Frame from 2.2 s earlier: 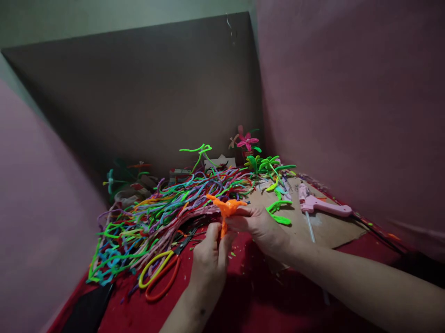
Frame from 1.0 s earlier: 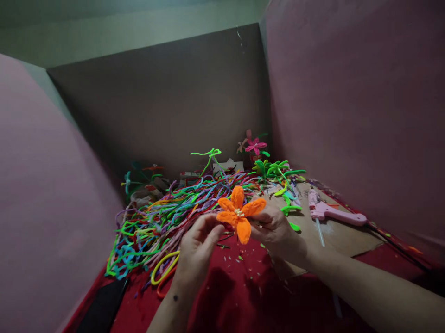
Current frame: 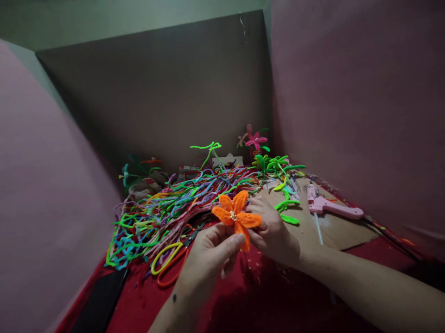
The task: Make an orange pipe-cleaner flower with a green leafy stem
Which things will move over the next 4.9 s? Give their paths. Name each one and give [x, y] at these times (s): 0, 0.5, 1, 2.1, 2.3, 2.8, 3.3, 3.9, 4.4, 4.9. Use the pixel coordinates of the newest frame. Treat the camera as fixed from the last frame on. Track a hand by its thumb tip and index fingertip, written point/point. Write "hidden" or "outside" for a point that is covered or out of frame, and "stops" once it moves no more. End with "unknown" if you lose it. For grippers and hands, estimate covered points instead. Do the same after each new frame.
orange pipe-cleaner flower: [234, 216] [235, 219] [236, 216] [229, 247] [233, 241] [236, 211] [238, 211] [240, 208] [240, 195] [233, 195]
left hand: [242, 232]/[239, 240] [221, 229]/[226, 220] [216, 227]/[220, 221] [223, 221]/[227, 218] [226, 230]/[232, 225] [249, 232]/[256, 225] [240, 232]/[222, 191] [251, 244]/[257, 214] [239, 223]/[229, 210] [234, 212]/[237, 217]
right hand: [244, 223]/[248, 233] [242, 224]/[249, 236] [244, 222]/[250, 234] [237, 246]/[243, 253] [235, 244]/[242, 247] [237, 233]/[250, 242] unknown

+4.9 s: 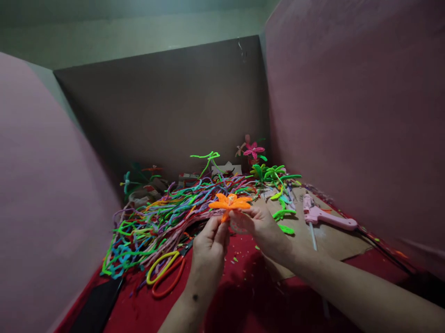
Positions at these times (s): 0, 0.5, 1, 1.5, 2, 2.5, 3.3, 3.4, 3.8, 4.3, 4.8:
orange pipe-cleaner flower: [229, 204] [230, 213] [229, 215] [227, 213] [230, 214] [229, 227] [226, 226] [227, 226] [228, 223] [229, 239] [229, 261]
left hand: [230, 221]/[233, 226] [226, 234]/[228, 240] [228, 235]/[230, 238] [226, 229]/[227, 238] [231, 237]/[231, 243] [203, 230]/[206, 230] [236, 243]/[229, 255] [236, 243]/[229, 256] [238, 242]/[228, 250] [234, 256]/[239, 248] [241, 231]/[235, 242]
right hand: [233, 215]/[226, 220] [230, 226]/[228, 230] [227, 227]/[224, 226] [228, 225]/[228, 232] [229, 228]/[228, 237] [234, 232]/[248, 247] [235, 233]/[245, 245] [235, 233]/[244, 245] [236, 231]/[247, 243] [230, 250]/[241, 256] [234, 252]/[240, 263]

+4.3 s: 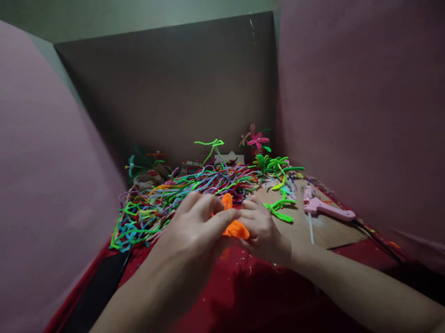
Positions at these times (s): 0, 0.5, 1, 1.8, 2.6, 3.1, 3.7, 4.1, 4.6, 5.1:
orange pipe-cleaner flower: [230, 220] [229, 240] [230, 220] [232, 216] [232, 214] [235, 210] [233, 211] [234, 210] [240, 201] [241, 197]
left hand: [235, 234]/[240, 228] [242, 214]/[235, 223] [216, 211]/[209, 215] [223, 238]/[221, 195] [197, 216]/[201, 194] [228, 234]/[223, 246] [231, 227]/[226, 235] [242, 225]/[230, 235] [231, 227]/[225, 218] [233, 221]/[238, 223]
right hand: [231, 230]/[240, 237] [234, 232]/[239, 243] [237, 223]/[253, 236] [239, 223]/[256, 237] [242, 220]/[264, 234] [240, 222]/[246, 233] [243, 216]/[257, 233] [244, 219]/[252, 231] [238, 210]/[233, 214] [236, 206]/[229, 202]

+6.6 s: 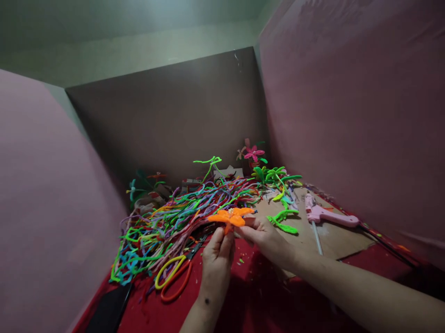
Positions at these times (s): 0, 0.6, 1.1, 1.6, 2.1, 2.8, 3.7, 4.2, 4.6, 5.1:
orange pipe-cleaner flower: [230, 217] [233, 218] [235, 215] [236, 223] [237, 229] [236, 226] [234, 221] [239, 227] [238, 217] [241, 207]
left hand: [235, 231]/[232, 239] [235, 235]/[235, 245] [234, 231]/[232, 242] [235, 237]/[235, 245] [224, 229]/[229, 251] [241, 248]/[245, 252] [227, 241]/[219, 235] [243, 241]/[238, 228] [211, 235]/[201, 225] [252, 231]/[247, 225]
right hand: [235, 227]/[233, 239] [234, 232]/[229, 235] [237, 227]/[232, 231] [238, 229]/[245, 245] [239, 238]/[249, 251] [242, 236]/[251, 248] [243, 229]/[252, 243] [239, 238]/[247, 247] [240, 225]/[254, 242] [245, 214]/[251, 229]

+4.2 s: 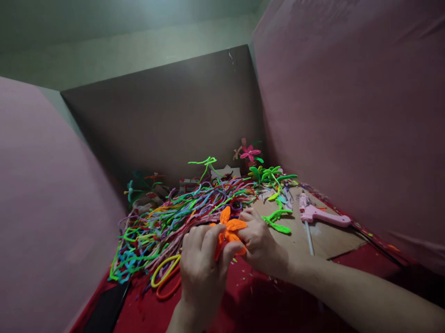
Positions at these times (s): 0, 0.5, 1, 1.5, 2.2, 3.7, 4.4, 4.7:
orange pipe-cleaner flower: [228, 229] [228, 219] [232, 210] [228, 208] [225, 215] [222, 214] [230, 216] [224, 219]
left hand: [232, 244]/[227, 230] [198, 238]/[188, 228] [242, 233]/[238, 226] [227, 223]/[228, 230] [226, 228]/[229, 238] [223, 229]/[225, 237] [216, 224]/[221, 226] [212, 229]/[222, 235]
right hand: [227, 241]/[237, 249] [229, 227]/[243, 244] [234, 217]/[241, 231] [231, 217]/[230, 229] [227, 223]/[226, 228] [223, 226]/[223, 230] [229, 226]/[225, 231] [228, 231]/[229, 235]

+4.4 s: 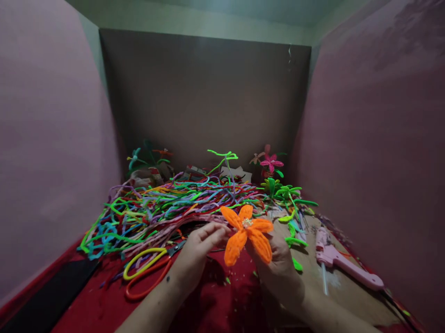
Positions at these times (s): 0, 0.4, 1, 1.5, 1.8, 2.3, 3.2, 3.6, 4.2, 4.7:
orange pipe-cleaner flower: [246, 228] [240, 230] [239, 233] [238, 238] [234, 248] [233, 250] [225, 270] [249, 217] [250, 221] [245, 216]
left hand: [226, 231]/[231, 235] [228, 241]/[235, 250] [230, 246]/[233, 249] [214, 223]/[225, 230] [217, 223]/[224, 241] [219, 226]/[221, 237] [237, 235]/[232, 240] [238, 235]/[237, 228] [244, 241]/[248, 240] [240, 233]/[240, 247]

